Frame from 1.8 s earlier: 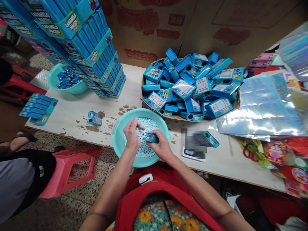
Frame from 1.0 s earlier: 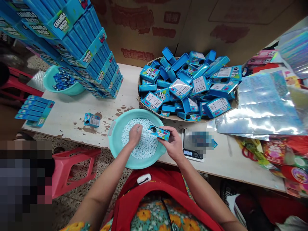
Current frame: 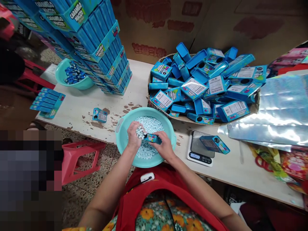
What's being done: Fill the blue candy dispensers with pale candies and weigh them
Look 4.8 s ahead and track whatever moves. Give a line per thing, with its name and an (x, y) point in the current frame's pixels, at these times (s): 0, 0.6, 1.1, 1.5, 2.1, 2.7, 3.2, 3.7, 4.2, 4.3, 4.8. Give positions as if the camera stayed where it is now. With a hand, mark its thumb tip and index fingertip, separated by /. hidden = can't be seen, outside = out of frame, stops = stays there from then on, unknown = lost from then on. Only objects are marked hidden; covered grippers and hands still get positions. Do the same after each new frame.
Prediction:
blue candy dispenser: (153, 139) (154, 136) (151, 134) (153, 134) (153, 135) (169, 143) (228, 171) (236, 172) (238, 170) (237, 171) (237, 173)
left hand: (138, 124)/(138, 126) (137, 118)/(139, 123) (138, 115)/(139, 120) (137, 116)/(140, 122) (140, 117)/(144, 124) (152, 132)/(149, 132) (225, 139)/(220, 141) (236, 139)/(231, 135) (215, 136)/(209, 136) (214, 139)/(213, 138) (229, 138)/(231, 141)
right hand: (150, 142)/(152, 135) (150, 140)/(152, 132) (149, 136)/(151, 129) (151, 137)/(152, 130) (153, 139)/(156, 131) (178, 151)/(180, 140) (237, 178)/(241, 173) (246, 177)/(251, 174) (249, 176)/(253, 173) (249, 177)/(253, 173) (252, 181)/(254, 177)

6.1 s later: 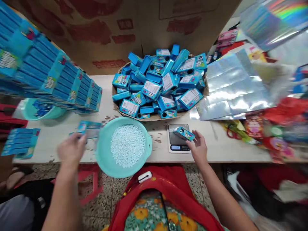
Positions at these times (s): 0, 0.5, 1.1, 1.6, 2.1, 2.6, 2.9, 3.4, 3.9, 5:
blue candy dispenser: (184, 134) (184, 134) (184, 135) (174, 138) (131, 149) (130, 145) (126, 143) (65, 159) (66, 146) (66, 146)
blue candy dispenser: (89, 128) (88, 132) (88, 135) stops
blue candy dispenser: (129, 108) (129, 108) (129, 108) (129, 108) (129, 108) (129, 108) (129, 108) (129, 108) (130, 112) (128, 158)
left hand: (86, 135)/(83, 137) (95, 134)/(92, 138) (136, 143)/(137, 143) (133, 154)/(132, 153) (101, 143)/(111, 148) (105, 143)/(109, 142) (112, 150)/(112, 139) (63, 162)/(56, 164) (66, 152)/(60, 151) (123, 165)/(126, 152)
right hand: (188, 141)/(196, 133) (212, 153)/(208, 149) (187, 143)/(196, 134) (172, 144)/(176, 135) (130, 155)/(129, 147) (127, 151)/(127, 144) (123, 148)/(123, 141) (122, 133)/(122, 125) (127, 114)/(130, 105) (128, 153)/(127, 140)

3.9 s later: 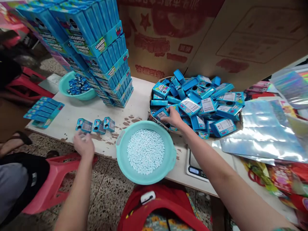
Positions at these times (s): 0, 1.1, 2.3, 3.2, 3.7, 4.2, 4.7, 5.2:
blue candy dispenser: (161, 117) (159, 162) (172, 151) (164, 153) (153, 156) (152, 152) (153, 149) (155, 150)
left hand: (92, 135)/(85, 132) (160, 168)/(159, 155) (147, 155)/(141, 149) (140, 146)/(141, 149) (133, 145)/(132, 151) (134, 143)/(135, 147) (142, 133)/(142, 139) (147, 134)/(147, 136)
right hand: (161, 119)/(166, 112) (166, 158)/(160, 144) (178, 152)/(177, 147) (163, 156)/(165, 147) (148, 165)/(150, 155) (146, 163)/(150, 152) (151, 156)/(153, 147) (154, 155)/(155, 147)

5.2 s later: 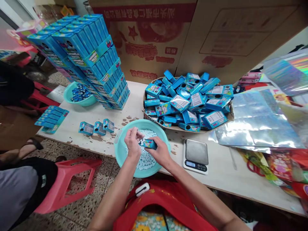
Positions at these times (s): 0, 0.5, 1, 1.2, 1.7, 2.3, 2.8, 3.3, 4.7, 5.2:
blue candy dispenser: (148, 144) (159, 140) (160, 139) (155, 138) (149, 148) (149, 145) (146, 149) (147, 147) (201, 147) (200, 149)
blue candy dispenser: (190, 128) (190, 128) (190, 128) (190, 128) (190, 128) (190, 128) (190, 128) (190, 128) (190, 128) (173, 135)
left hand: (137, 128)/(138, 130) (141, 131)/(141, 131) (153, 161)/(152, 158) (146, 153)/(144, 153) (134, 132)/(136, 135) (135, 128)/(137, 133) (133, 129)/(136, 137) (134, 129)/(137, 138) (157, 157)/(153, 153) (152, 164)/(148, 162)
right hand: (146, 148)/(147, 140) (158, 145)/(161, 137) (160, 140)/(164, 136) (155, 142)/(159, 137) (145, 150)/(147, 144) (146, 149)/(149, 142) (144, 150)/(146, 144) (146, 149)/(148, 143) (202, 140)/(214, 133) unknown

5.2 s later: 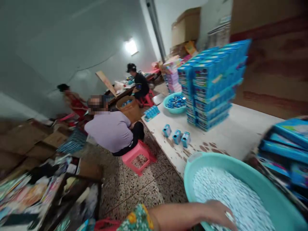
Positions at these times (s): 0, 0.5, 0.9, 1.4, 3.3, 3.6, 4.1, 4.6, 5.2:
blue candy dispenser: outside (259, 213) (264, 219) (246, 207) (279, 218) (278, 215) (254, 207) (248, 202) (252, 207)
left hand: outside/(233, 225) (217, 185)/(217, 190) (217, 174)/(222, 183) (237, 172)/(236, 177) unknown

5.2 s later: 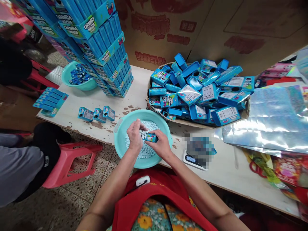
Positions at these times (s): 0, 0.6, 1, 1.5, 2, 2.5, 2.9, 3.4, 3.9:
blue candy dispenser: (204, 148) (204, 148) (204, 148) (204, 148) (204, 148) (204, 148) (204, 148) (204, 142) (181, 144)
blue candy dispenser: (150, 137) (157, 139) (159, 137) (150, 141) (152, 141) (183, 155) (241, 178) (236, 161) (218, 144)
left hand: (138, 120)/(142, 127) (137, 127)/(136, 130) (151, 151)/(151, 147) (138, 126)/(138, 133) (134, 120)/(136, 129) (152, 137)/(149, 135) (153, 148)/(152, 147) (206, 143)/(211, 139) (186, 146)/(183, 136)
right hand: (145, 141)/(148, 134) (154, 142)/(156, 135) (155, 140)/(158, 133) (147, 144)/(150, 138) (147, 146)/(151, 138) (176, 161)/(180, 149) (233, 181)/(241, 176) (230, 160)/(236, 158) (195, 152)/(205, 141)

